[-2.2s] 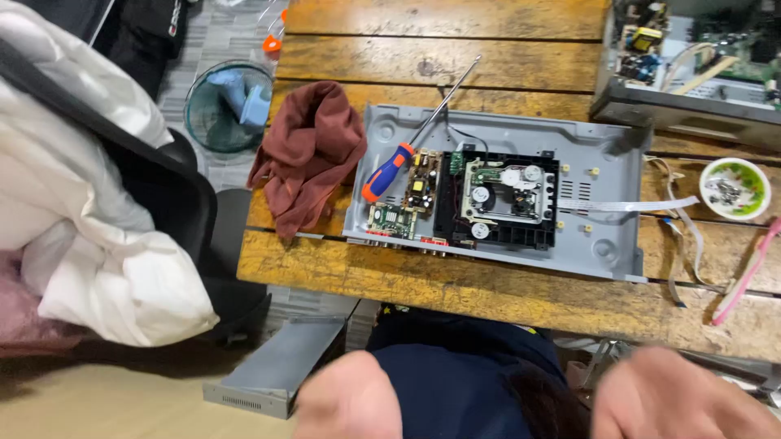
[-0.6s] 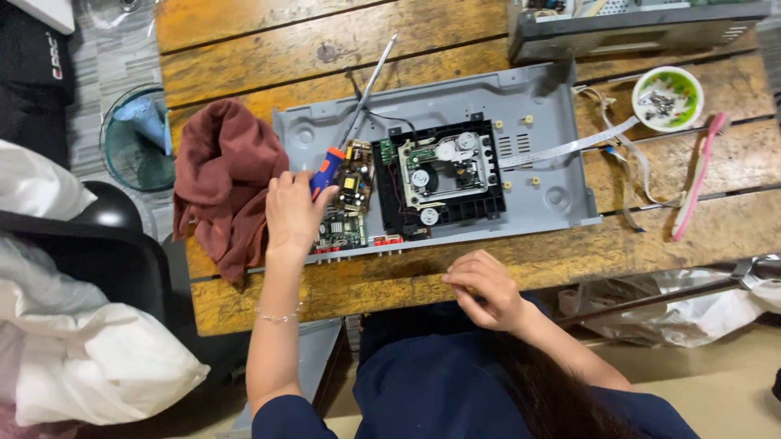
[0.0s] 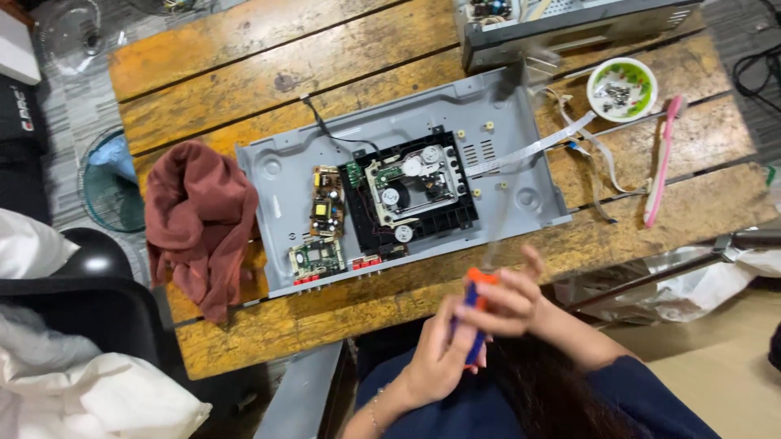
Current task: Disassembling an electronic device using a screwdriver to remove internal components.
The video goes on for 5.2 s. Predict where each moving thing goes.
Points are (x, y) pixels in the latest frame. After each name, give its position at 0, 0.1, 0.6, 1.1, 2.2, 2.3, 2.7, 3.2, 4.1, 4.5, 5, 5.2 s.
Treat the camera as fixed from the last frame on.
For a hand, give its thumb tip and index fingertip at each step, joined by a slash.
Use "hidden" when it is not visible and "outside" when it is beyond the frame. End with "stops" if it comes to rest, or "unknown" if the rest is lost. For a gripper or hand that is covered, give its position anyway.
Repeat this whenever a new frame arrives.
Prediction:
blue and orange screwdriver: (481, 274) (513, 279) (748, 215) (558, 282) (583, 268) (577, 258) (613, 251) (607, 151) (601, 62) (599, 67) (612, 74) (524, 136)
left hand: (464, 325)/(472, 305) (490, 333)/(493, 307) (499, 343)/(496, 318) (417, 301)/(456, 289) (485, 340)/(485, 350) (483, 337)/(481, 345) (493, 328)/(492, 331) (452, 306)/(455, 301) (457, 296)/(459, 294) stops
right hand: (461, 285)/(460, 306) (468, 297)/(468, 292) outside/(761, 294) (569, 292)/(572, 251) (528, 301)/(529, 269) (512, 311)/(506, 282) (545, 304)/(542, 291) (722, 116)/(716, 116) (636, 104)/(633, 93) (622, 112)/(628, 105) (613, 113)/(616, 111) (545, 184)/(540, 182)

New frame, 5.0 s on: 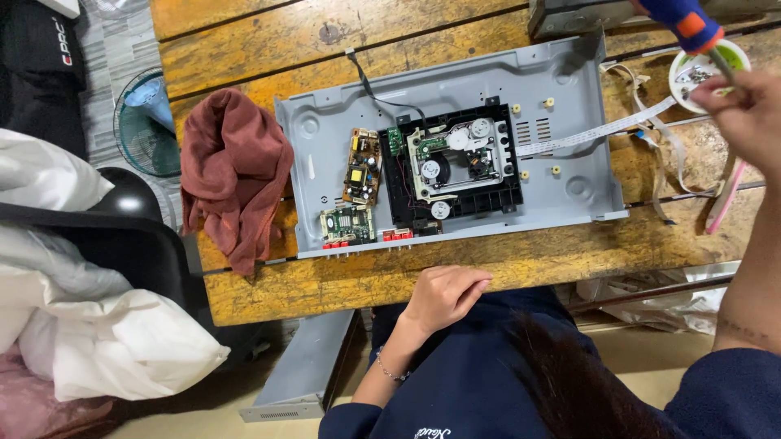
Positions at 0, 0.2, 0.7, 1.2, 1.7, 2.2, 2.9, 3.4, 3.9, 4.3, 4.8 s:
blue and orange screwdriver: (708, 46) (594, 109) (468, 126) (463, 128) (466, 122) (484, 105) (641, 116) (615, 115) (603, 110) (579, 101) (584, 100)
left hand: (486, 280)/(486, 276) (489, 278)/(489, 277) (466, 278)/(469, 272) (458, 278)/(467, 274) (462, 276)/(467, 272) (483, 215)/(477, 214) (499, 157)/(494, 160) (499, 166)/(501, 158) (499, 165)/(499, 159) stops
right hand: (695, 95)/(698, 93) (602, 168)/(597, 165) (517, 168)/(520, 164) (516, 164)/(522, 162) (511, 166)/(521, 156) (521, 143)/(522, 150) (584, 146)/(551, 144) (565, 142)/(535, 143) (553, 138)/(524, 132) (524, 138)/(509, 116) (506, 145)/(516, 136)

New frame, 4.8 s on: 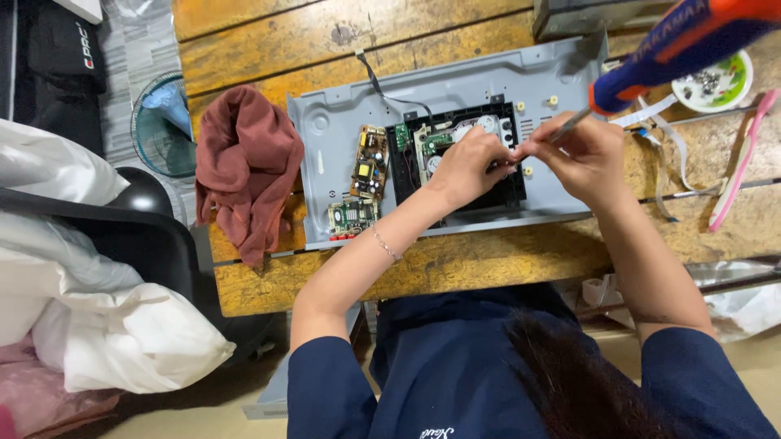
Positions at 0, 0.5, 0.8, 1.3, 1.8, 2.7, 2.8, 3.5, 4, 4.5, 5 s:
blue and orange screwdriver: (598, 102) (597, 88) (594, 98) (600, 96) (595, 97) (595, 98) (590, 98) (570, 103) (561, 108) (573, 124) (560, 114)
left hand: (512, 173)/(507, 162) (513, 171)/(507, 162) (515, 171)/(507, 162) (514, 171)/(508, 162) (514, 171)/(509, 160) (515, 171)/(510, 161) (517, 170)/(511, 160) (523, 169)/(520, 160) (532, 167)/(522, 164) stops
right hand: (520, 147)/(531, 138) (534, 138)/(535, 123) (530, 146)/(539, 125) (533, 143)/(543, 118) (531, 145)/(546, 121) (533, 142)/(541, 124) (533, 142)/(540, 122) (542, 141)/(549, 125) (540, 143)/(551, 133) (543, 149)/(557, 137) (542, 147)/(542, 140)

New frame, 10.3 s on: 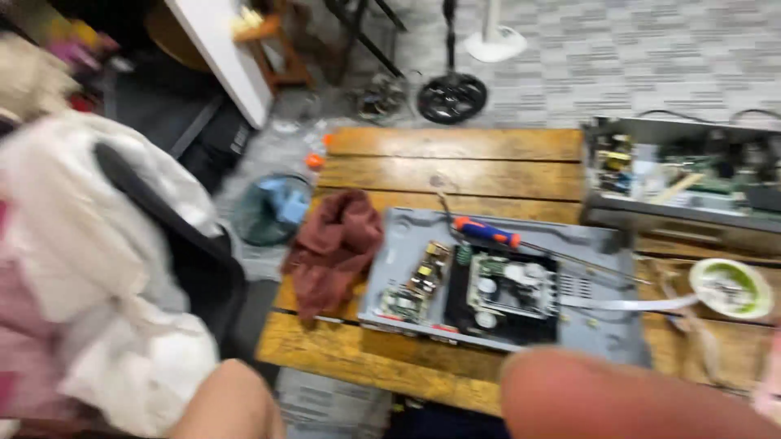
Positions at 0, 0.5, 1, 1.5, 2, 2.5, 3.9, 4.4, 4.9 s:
blue and orange screwdriver: (522, 243) (522, 243) (522, 243) (522, 243) (498, 219) (525, 196) (697, 268) (681, 263) (675, 260)

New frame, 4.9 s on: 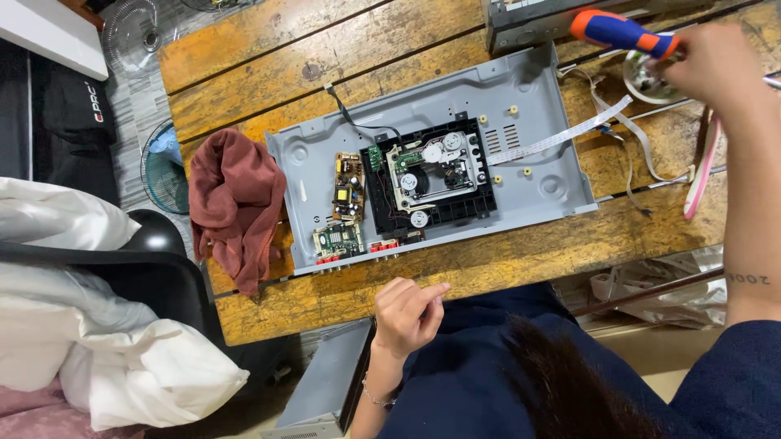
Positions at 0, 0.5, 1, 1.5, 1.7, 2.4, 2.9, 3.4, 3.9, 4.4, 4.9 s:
blue and orange screwdriver: (674, 49) (646, 94) (560, 134) (555, 136) (555, 154) (596, 134) (609, 23) (564, 51) (540, 59) (500, 65) (508, 54)
left hand: (435, 291)/(446, 286) (467, 216)/(468, 212) (498, 161)/(498, 151) (453, 140)/(457, 131) (459, 145)/(465, 140) (466, 130)/(464, 135) (470, 142)/(471, 138) (474, 149)/(479, 133) (474, 144)/(470, 124) (477, 147)/(474, 126) (482, 148)/(482, 135)
right hand: (660, 68)/(677, 58) (604, 117)/(602, 110) (515, 150)/(514, 143) (529, 132)/(521, 140) (530, 151)/(520, 160) (547, 126)/(530, 150) (633, 57)/(540, 61) (593, 72)/(523, 86) (575, 80)/(508, 91) (483, 87)/(475, 89) (487, 83)/(476, 74)

